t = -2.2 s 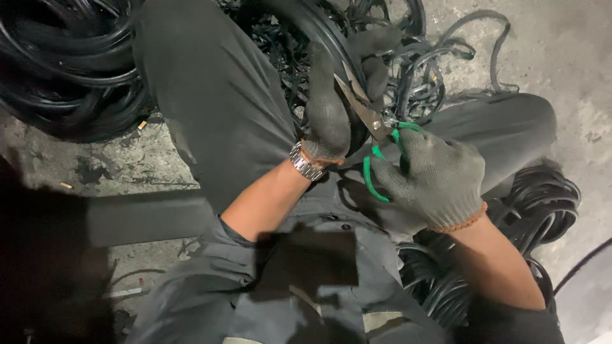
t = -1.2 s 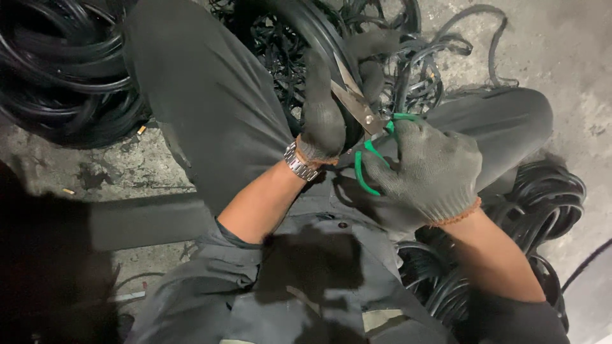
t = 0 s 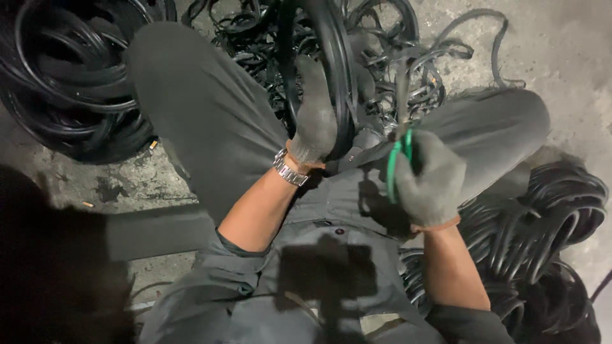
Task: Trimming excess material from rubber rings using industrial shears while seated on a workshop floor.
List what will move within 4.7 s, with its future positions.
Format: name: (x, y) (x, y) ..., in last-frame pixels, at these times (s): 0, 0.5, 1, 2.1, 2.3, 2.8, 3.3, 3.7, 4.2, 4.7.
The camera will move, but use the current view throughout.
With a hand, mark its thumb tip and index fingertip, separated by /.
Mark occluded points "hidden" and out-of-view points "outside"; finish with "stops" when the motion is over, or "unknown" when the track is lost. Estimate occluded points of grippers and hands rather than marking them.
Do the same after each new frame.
green-handled shears: (403, 126) (391, 118) (433, 100) (346, 158) (348, 153) (362, 121) (355, 151) (348, 155) (356, 139) (368, 139)
black rubber ring: (335, 59) (352, 53) (340, 58) (317, 55) (321, 53) (341, 52) (334, 52) (326, 55) (337, 54) (338, 55)
left hand: (305, 58)/(364, 44) (335, 55)/(365, 58) (334, 51)/(352, 51) (306, 64)/(316, 57) (323, 60)/(325, 48) (345, 65)/(348, 48) (320, 48)/(333, 43) (311, 59)/(317, 36) (336, 67)/(342, 57) (327, 44)/(342, 46)
right hand: (401, 149)/(407, 133) (366, 145)/(391, 133) (418, 117)/(431, 108) (339, 184)/(352, 170) (342, 179)/(353, 166) (358, 149)/(364, 148) (353, 176)/(363, 160) (344, 182)/(354, 168) (353, 167)/(361, 153) (368, 165)/(372, 152)

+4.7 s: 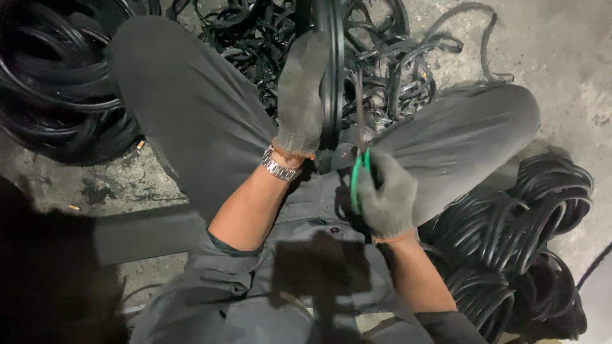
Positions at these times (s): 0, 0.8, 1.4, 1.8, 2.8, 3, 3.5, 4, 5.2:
green-handled shears: (362, 140) (349, 145) (359, 126) (373, 119) (348, 153) (359, 137) (358, 150) (350, 155) (372, 117)
black rubber ring: (331, 55) (329, 55) (339, 52) (347, 55) (331, 56) (343, 56) (334, 55) (336, 56) (353, 57)
left hand: (319, 45)/(335, 46) (319, 41)/(332, 47) (335, 60)/(343, 46) (340, 72)/(349, 63) (323, 43)/(335, 48) (338, 54)/(345, 47) (331, 47)/(338, 38) (325, 49)/(331, 41) (348, 72)/(352, 59)
right hand: (363, 165)/(366, 152) (342, 174)/(350, 166) (355, 155)/(362, 146) (374, 140)/(378, 132) (345, 181)/(353, 172) (352, 168)/(360, 158) (358, 176)/(363, 163) (344, 183)/(350, 178) (370, 144)/(372, 138)

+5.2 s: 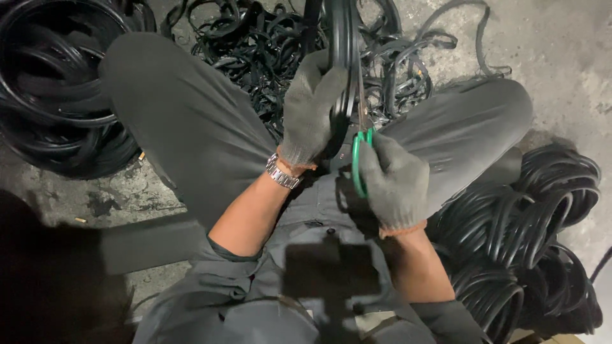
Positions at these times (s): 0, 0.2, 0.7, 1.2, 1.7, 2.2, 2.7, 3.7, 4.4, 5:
green-handled shears: (364, 117) (374, 118) (345, 153) (344, 146) (348, 152) (347, 148) (353, 132) (365, 135) (342, 162) (349, 141)
black rubber ring: (342, 57) (339, 57) (323, 58) (323, 58) (326, 57) (326, 57) (334, 55) (333, 56) (320, 57) (330, 56)
left hand: (337, 72)/(342, 59) (331, 69)/(341, 64) (310, 47)/(323, 42) (312, 47)/(325, 47) (315, 48)/(328, 37) (317, 54)/(325, 38) (327, 60)/(333, 44) (324, 64)/(331, 58) (311, 47)/(323, 53) (325, 59)/(329, 50)
right hand: (364, 144)/(366, 137) (377, 142)/(376, 134) (347, 179)/(353, 166) (340, 176)/(347, 168) (347, 180)/(354, 171) (343, 177)/(350, 169) (347, 160)/(354, 159) (363, 160)/(366, 149) (340, 187)/(345, 178) (344, 170)/(351, 161)

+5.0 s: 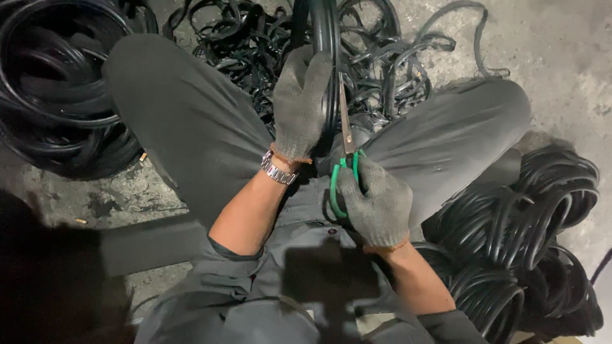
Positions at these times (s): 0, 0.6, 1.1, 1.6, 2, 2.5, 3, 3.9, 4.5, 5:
green-handled shears: (348, 141) (355, 126) (372, 106) (365, 151) (351, 156) (351, 151) (348, 146) (368, 140) (343, 159) (348, 141)
black rubber ring: (328, 57) (332, 55) (346, 54) (334, 58) (325, 58) (330, 59) (329, 60) (344, 63) (318, 60) (328, 58)
left hand: (323, 60)/(327, 51) (329, 66)/(333, 60) (343, 75)/(344, 58) (325, 59)/(339, 64) (312, 53)/(327, 57) (321, 57)/(334, 57) (318, 58)/(333, 60) (335, 70)/(344, 62) (311, 62)/(322, 59) (321, 61)/(325, 53)
right hand: (343, 170)/(350, 162) (351, 154)/(358, 147) (374, 126)/(379, 124) (364, 175)/(373, 162) (349, 185)/(361, 170) (346, 180)/(356, 171) (344, 175)/(349, 169) (368, 166)/(368, 154) (342, 185)/(349, 177) (343, 168)/(350, 162)

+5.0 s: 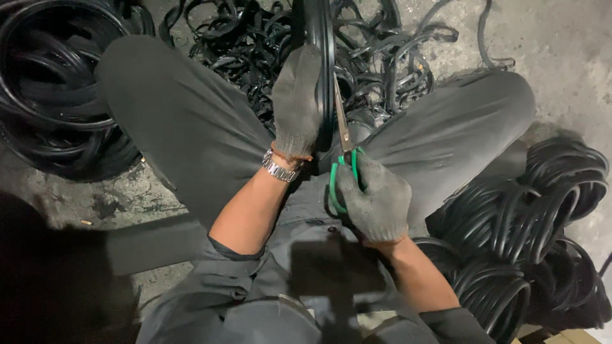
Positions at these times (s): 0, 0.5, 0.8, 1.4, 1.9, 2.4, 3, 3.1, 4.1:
green-handled shears: (346, 140) (364, 108) (368, 131) (347, 156) (344, 159) (346, 141) (361, 121) (364, 120) (341, 160)
black rubber ring: (324, 55) (339, 56) (330, 59) (319, 63) (317, 64) (324, 61) (337, 59) (340, 59) (315, 63)
left hand: (316, 59)/(321, 51) (332, 75)/(340, 66) (329, 76)/(332, 55) (305, 51)/(317, 44) (303, 53)/(317, 50) (314, 56)/(328, 59) (333, 71)/(337, 56) (334, 73)/(338, 58) (300, 51)/(315, 57)
right hand: (341, 168)/(349, 161) (362, 137)/(371, 130) (368, 157)/(373, 146) (347, 185)/(355, 171) (344, 185)/(350, 176) (342, 169)/(350, 166) (357, 151)/(366, 139) (360, 148)/(368, 140) (341, 187)/(351, 172)

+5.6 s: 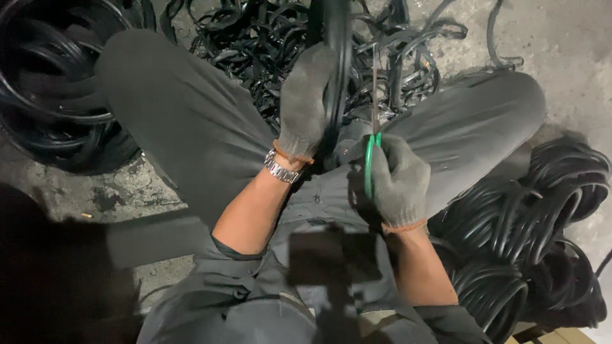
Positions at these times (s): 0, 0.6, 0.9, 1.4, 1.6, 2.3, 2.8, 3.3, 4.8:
green-handled shears: (375, 122) (350, 154) (351, 147) (348, 143) (349, 140) (360, 121) (381, 110) (363, 142) (359, 122)
black rubber ring: (337, 57) (323, 57) (328, 54) (328, 53) (329, 54) (341, 52) (349, 54) (336, 58) (339, 49)
left hand: (334, 64)/(338, 53) (319, 61)/(326, 45) (320, 72)/(325, 56) (331, 68)/(331, 53) (330, 62)/(332, 46) (335, 59)/(347, 61) (341, 71)/(349, 55) (328, 53)/(337, 46) (334, 63)/(339, 49)
right hand: (374, 147)/(376, 139) (348, 183)/(355, 173) (346, 175)/(354, 167) (344, 173)/(350, 164) (345, 172)/(351, 163) (355, 150)/(363, 145) (381, 135)/(383, 128) (360, 169)/(368, 158) (353, 153)/(362, 148)

